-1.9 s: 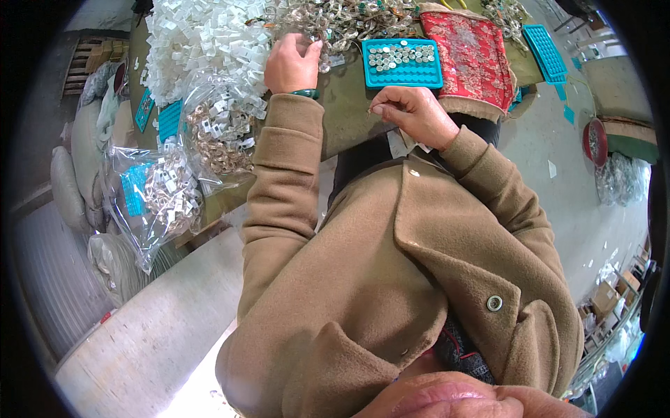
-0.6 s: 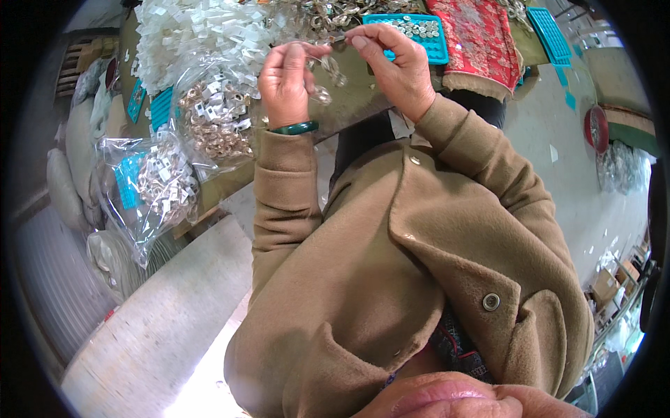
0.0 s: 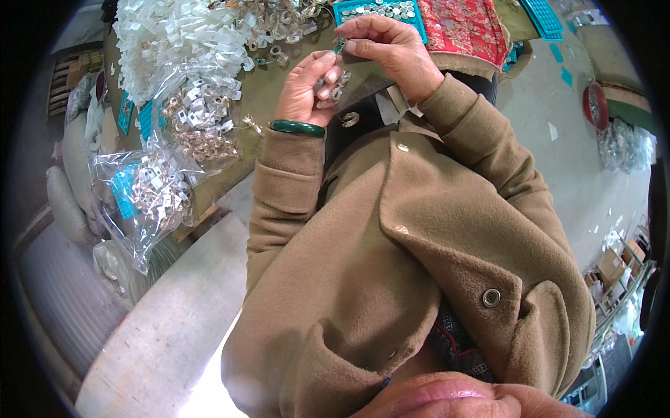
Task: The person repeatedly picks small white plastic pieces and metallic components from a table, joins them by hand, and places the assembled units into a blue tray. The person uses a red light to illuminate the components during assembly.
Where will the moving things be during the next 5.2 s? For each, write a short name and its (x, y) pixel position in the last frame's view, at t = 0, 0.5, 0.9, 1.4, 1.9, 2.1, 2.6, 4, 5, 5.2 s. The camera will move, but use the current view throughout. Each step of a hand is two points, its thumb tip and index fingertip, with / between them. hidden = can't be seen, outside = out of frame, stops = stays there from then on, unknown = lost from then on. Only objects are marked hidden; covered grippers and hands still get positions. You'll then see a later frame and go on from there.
coiled wire LED string with green circuit board: (340, 75) (352, 69) (354, 70) (355, 79) (356, 81) (355, 83) (358, 101) (322, 124) (343, 127) (342, 116)
handful of white plastic cases: hidden hidden hidden (228, 35) (240, 52) (254, 56) (290, 50) stops
white hinged plastic battery case: hidden hidden hidden hidden hidden hidden hidden (296, 75) (327, 75) (320, 61)
left hand: (323, 50)/(332, 56) (350, 57)/(346, 52) (347, 72)/(346, 69) (231, 52)/(208, 37) (242, 70)/(228, 53) (259, 72)/(239, 56) (297, 66)/(272, 49) (307, 85)/(301, 77) (327, 86)/(318, 67) (326, 79)/(316, 62)
right hand: (349, 44)/(339, 31) (356, 46)/(355, 44) (353, 57)/(354, 55) (351, 61)/(356, 59) (352, 63)/(355, 61) (349, 67)/(354, 65) (349, 87)/(353, 85) (324, 80)/(324, 76) (345, 81)/(343, 82) (343, 81)/(341, 78)

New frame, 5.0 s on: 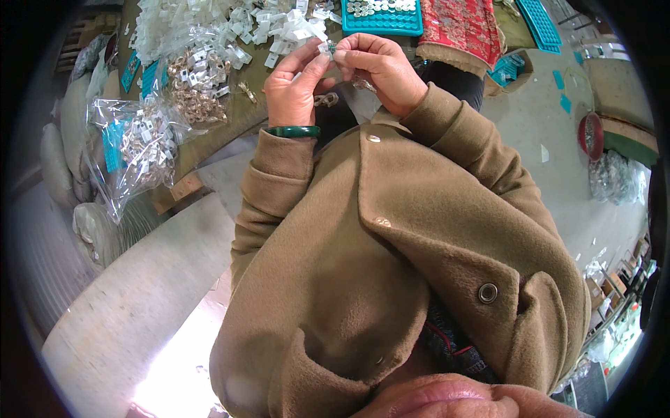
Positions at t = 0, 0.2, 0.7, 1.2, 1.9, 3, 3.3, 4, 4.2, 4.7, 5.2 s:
coiled wire LED string with green circuit board: (331, 96) (331, 86) (342, 87) (356, 79) (374, 59) (361, 66) (354, 76) (357, 60) (358, 62) (356, 84) (358, 86)
white hinged plastic battery case: (323, 48) (320, 35) (340, 35) (335, 32) (351, 38) (346, 30) (347, 29) (341, 32) (340, 34) (342, 32) (345, 36)
silver button cell batteries: hidden hidden hidden hidden hidden hidden hidden hidden (354, 12) (344, 38) (347, 41)
left hand: (322, 57)/(317, 41) (322, 51)/(316, 36) (344, 42)/(342, 40) (327, 32)/(334, 28) (348, 47)/(350, 44) (344, 41)/(346, 35) (348, 44)/(348, 35) (331, 35)/(337, 37) (328, 37)/(335, 40) (334, 38)/(338, 40) (338, 41)/(345, 40)
right hand: (339, 53)/(337, 54) (337, 54)/(336, 51) (358, 52)/(352, 46) (370, 42)/(368, 35) (385, 10)/(384, 3) (363, 27)/(367, 18) (355, 38)/(356, 29) (358, 16)/(352, 7) (361, 20)/(357, 14) (353, 40)/(349, 33) (357, 41)/(356, 35)

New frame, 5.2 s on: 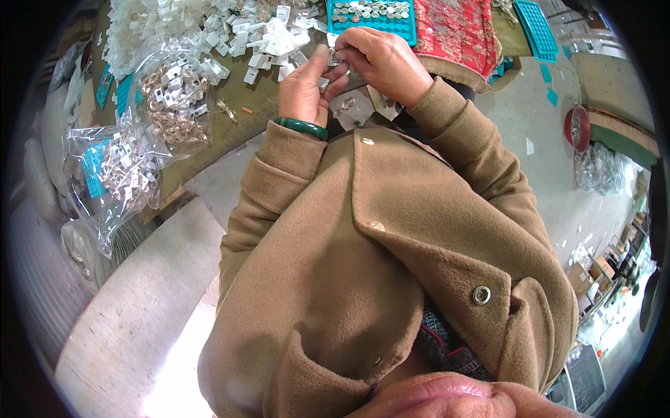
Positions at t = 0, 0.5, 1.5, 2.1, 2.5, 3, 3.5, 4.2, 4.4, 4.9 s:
coiled wire LED string with green circuit board: (345, 102) (341, 96) (344, 100) (342, 94) (352, 99) (368, 87) (369, 104) (389, 92) (400, 93) (384, 103)
white hinged plastic battery case: (332, 47) (337, 45) (336, 46) (337, 41) (347, 40) (352, 54) (350, 53) (380, 73) (390, 62) (393, 60)
silver button cell batteries: (334, 53) (335, 54) (336, 53) (334, 53) (346, 50) (351, 62) hidden hidden hidden hidden
left hand: (324, 53)/(332, 51) (338, 59)/(334, 47) (338, 61)/(338, 51) (340, 58)/(333, 40) (344, 56)/(346, 49) (330, 56)/(348, 54) (334, 48)/(353, 50) (373, 72)/(384, 70) (387, 59)/(394, 58) (393, 56)/(403, 58)
right hand: (345, 54)/(344, 47) (348, 51)/(350, 45) (349, 48)/(342, 38) (351, 43)/(351, 37) (351, 36)/(345, 47) (358, 41)/(342, 40) (354, 69)/(340, 44) (406, 79)/(403, 59) (451, 38)/(454, 30) (439, 41)/(444, 36)

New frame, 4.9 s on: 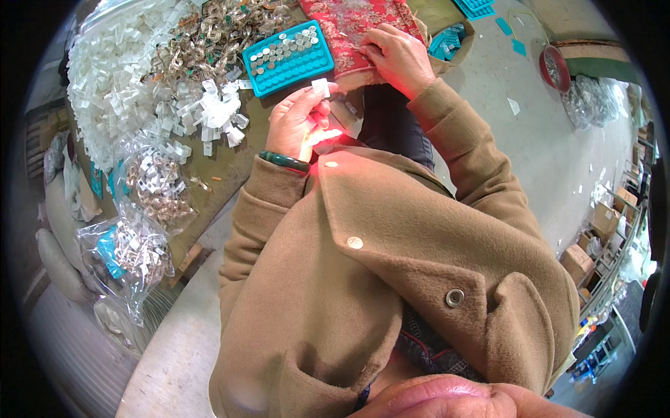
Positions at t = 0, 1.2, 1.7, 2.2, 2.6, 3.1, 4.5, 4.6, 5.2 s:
coiled wire LED string with green circuit board: (326, 134) (323, 126) (332, 125) (314, 130) (316, 140) (261, 169) hidden hidden hidden
white hinged plastic battery case: (320, 90) (317, 83) (318, 75) (304, 84) (303, 94) (244, 135) hidden hidden hidden
coiled wire LED string with green circuit board: hidden hidden hidden hidden hidden hidden (226, 70) (225, 77) (253, 131)
left hand: (317, 87)/(331, 83) (305, 81)/(326, 77) (302, 74)/(320, 68) (288, 80)/(307, 84) (293, 88)/(304, 96) (228, 123)/(246, 113) (199, 129)/(207, 114) (198, 126)/(206, 111) (226, 118)/(242, 112)
right hand: (362, 48)/(366, 40) (358, 38)/(352, 32) (330, 63)/(326, 57) (315, 72)/(309, 71) (314, 86)/(309, 83) (257, 86)/(255, 81) (234, 63)/(239, 58) (232, 70)/(237, 65) (241, 96)/(229, 91)

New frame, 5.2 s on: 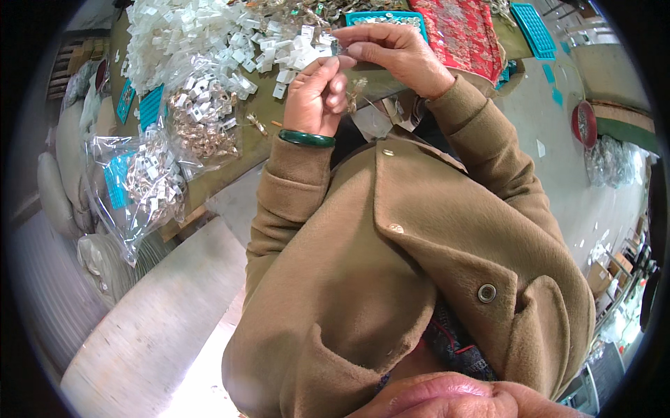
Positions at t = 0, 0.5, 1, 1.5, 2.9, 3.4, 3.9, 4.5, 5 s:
coiled wire LED string with green circuit board: (351, 82) (354, 96) (361, 82) (363, 102) (360, 99) (359, 87) (372, 99) (375, 98) (396, 93)
white hinged plastic battery case: hidden hidden hidden hidden (315, 50) (336, 44) (332, 59) (340, 64) (362, 64)
left hand: (328, 60)/(346, 61) (346, 73)/(348, 76) (356, 76)/(353, 75) (289, 33)/(279, 46) (319, 67)/(316, 50) (334, 65)/(325, 47) (331, 66)/(327, 60) (321, 64)/(334, 59) (360, 77)/(364, 72)
right hand: (354, 46)/(338, 37) (367, 63)/(359, 51) (363, 68)/(363, 65) (360, 77)/(362, 75) (338, 62)/(334, 62) (343, 63)/(339, 62) (357, 72)/(347, 54) (365, 77)/(366, 67) (394, 33)/(394, 26)

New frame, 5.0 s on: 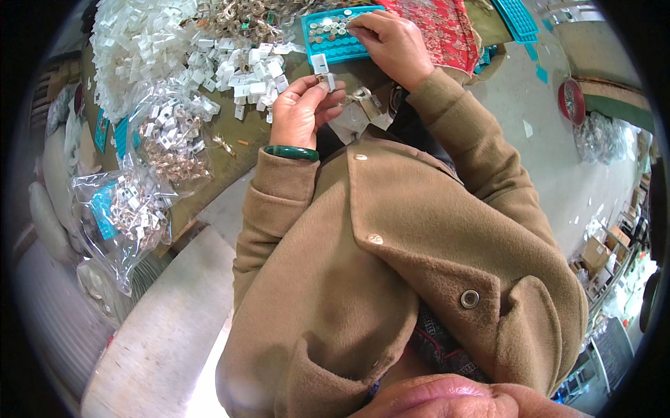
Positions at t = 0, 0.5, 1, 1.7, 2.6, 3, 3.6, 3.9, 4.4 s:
coiled wire LED string with green circuit board: (361, 96) (347, 97) (338, 88) (333, 94) (336, 91) (340, 96) (366, 116) (363, 108) (354, 109)
white hinged plastic battery case: (322, 70) (313, 65) (306, 57) (311, 58) (310, 57) (320, 61) (330, 63) (335, 71) (336, 76)
silver button cell batteries: hidden (327, 31) (323, 35) (315, 67) (313, 67) (319, 74) (331, 75) (335, 81) hidden
left hand: (321, 84)/(326, 77) (314, 78)/(319, 73) (306, 73)/(310, 66) (310, 74)/(313, 66) (311, 74)/(316, 66) (320, 78)/(318, 65) (323, 81)/(332, 71) (316, 79)/(326, 71) (318, 74)/(335, 73)
right hand: (353, 31)/(353, 24) (330, 37)/(327, 30) (327, 43)/(326, 34) (323, 75)/(319, 69) (322, 60)/(319, 51) (331, 73)/(325, 67) (329, 63)/(331, 71) (336, 62)/(320, 65) (344, 90)/(325, 67)

